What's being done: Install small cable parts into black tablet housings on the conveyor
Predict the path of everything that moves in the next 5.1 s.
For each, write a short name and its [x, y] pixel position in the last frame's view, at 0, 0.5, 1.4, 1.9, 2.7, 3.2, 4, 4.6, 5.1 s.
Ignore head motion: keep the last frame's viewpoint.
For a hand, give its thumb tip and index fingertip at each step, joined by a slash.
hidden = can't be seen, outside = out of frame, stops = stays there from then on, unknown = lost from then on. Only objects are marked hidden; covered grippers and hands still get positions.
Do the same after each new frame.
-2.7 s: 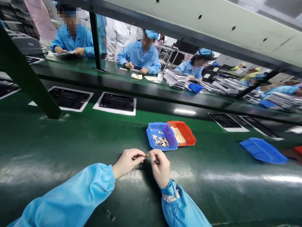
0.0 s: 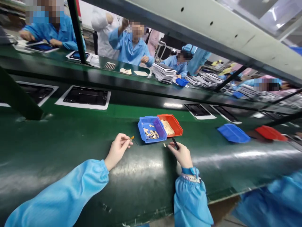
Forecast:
black tweezers: [176, 144] [168, 141] [145, 145] [139, 166] [135, 170] [141, 164] [146, 146] [146, 144] [176, 133]
small orange-tipped flex cable: [132, 138] [132, 138] [134, 138] [133, 140] [137, 148] [136, 148] [132, 142] stops
small beige adhesive strip: [165, 145] [156, 144] [137, 142] hidden hidden hidden [132, 146] [133, 148] hidden
left hand: [130, 140]/[128, 140] [129, 143]/[133, 143] [133, 143]/[134, 144] [132, 142]/[133, 144] [135, 150]/[136, 152] [134, 150]/[135, 153] [131, 143]/[132, 147] [130, 142]/[132, 147] [130, 144]/[128, 144]
right hand: [169, 144]/[169, 144] [165, 146]/[165, 147] [137, 142]/[139, 141] [130, 165]/[137, 166] [134, 163]/[136, 168] [134, 165]/[141, 164] [135, 146]/[135, 148] [136, 145]/[136, 149] [172, 133]/[172, 133]

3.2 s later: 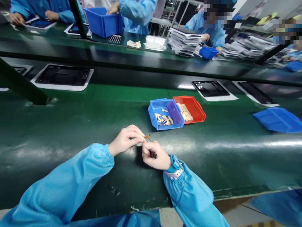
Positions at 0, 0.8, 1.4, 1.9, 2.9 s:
black tweezers: [153, 154] [159, 134] [159, 133] [199, 120] [161, 137]
small orange-tipped flex cable: [147, 137] [142, 130] [142, 130] [142, 132] [148, 136]
left hand: [144, 139]/[145, 142] [140, 130]/[142, 135] [139, 130]/[142, 135] [140, 132]/[138, 131] [145, 133]/[146, 135]
right hand: [144, 155]/[152, 155] [145, 134]/[146, 136] [146, 133]/[147, 137] [193, 119]/[192, 119] [150, 136]/[150, 138]

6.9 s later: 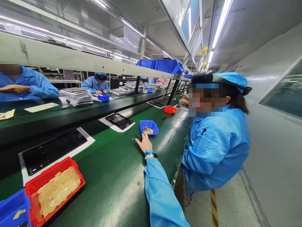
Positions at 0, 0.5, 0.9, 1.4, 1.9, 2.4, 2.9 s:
black tweezers: [138, 138] [143, 133] [119, 156] outside outside outside outside
small beige adhesive pad: hidden [150, 127] [103, 153] outside hidden hidden hidden
right hand: [136, 139]/[140, 133] [142, 134]/[147, 130] [102, 156]/[104, 156] outside outside outside outside

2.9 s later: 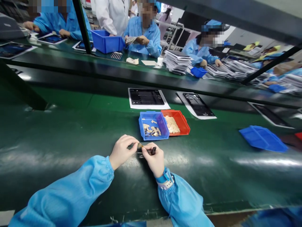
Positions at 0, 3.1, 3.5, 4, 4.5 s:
black tweezers: [152, 151] [145, 162] [140, 155] [134, 157] [132, 158]
small orange-tipped flex cable: [140, 146] hidden [117, 152] [113, 152] [112, 155]
left hand: [136, 143]/[139, 145] [118, 162]/[116, 166] [113, 151]/[113, 154] [111, 150]/[111, 152] [111, 153]/[110, 155]
right hand: [143, 147]/[142, 150] [134, 166]/[128, 150] [130, 154]/[129, 146] [127, 156]/[124, 151] [124, 156]/[120, 155]

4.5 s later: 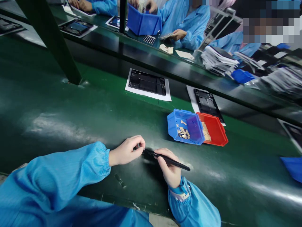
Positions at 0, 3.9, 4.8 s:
black tweezers: [168, 160] outside [136, 142]
small orange-tipped flex cable: [144, 150] outside [118, 141]
left hand: [141, 147]/[142, 150] outside [105, 141]/[109, 140]
right hand: [157, 155]/[153, 152] outside [124, 137]/[126, 143]

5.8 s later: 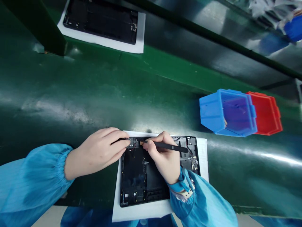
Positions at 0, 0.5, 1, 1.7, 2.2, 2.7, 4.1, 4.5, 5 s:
black tweezers: [168, 146] [166, 146] [167, 146] [172, 144] [196, 167] [142, 168] [142, 171] [144, 176] [140, 165]
left hand: [123, 147]/[129, 144] [123, 146]/[129, 144] [122, 148]/[135, 139] [124, 149]/[137, 142] [136, 159]/[145, 140] [123, 154]/[132, 146] [126, 158]/[136, 143] [125, 156]/[136, 143] [125, 155]/[136, 143]
right hand: [148, 140]/[150, 146] [148, 140]/[149, 145] [149, 140]/[150, 144] [153, 138]/[156, 142] [175, 147]/[170, 149] [142, 153]/[142, 155] [138, 154]/[139, 154] [144, 155]/[135, 153] [142, 148]/[143, 147]

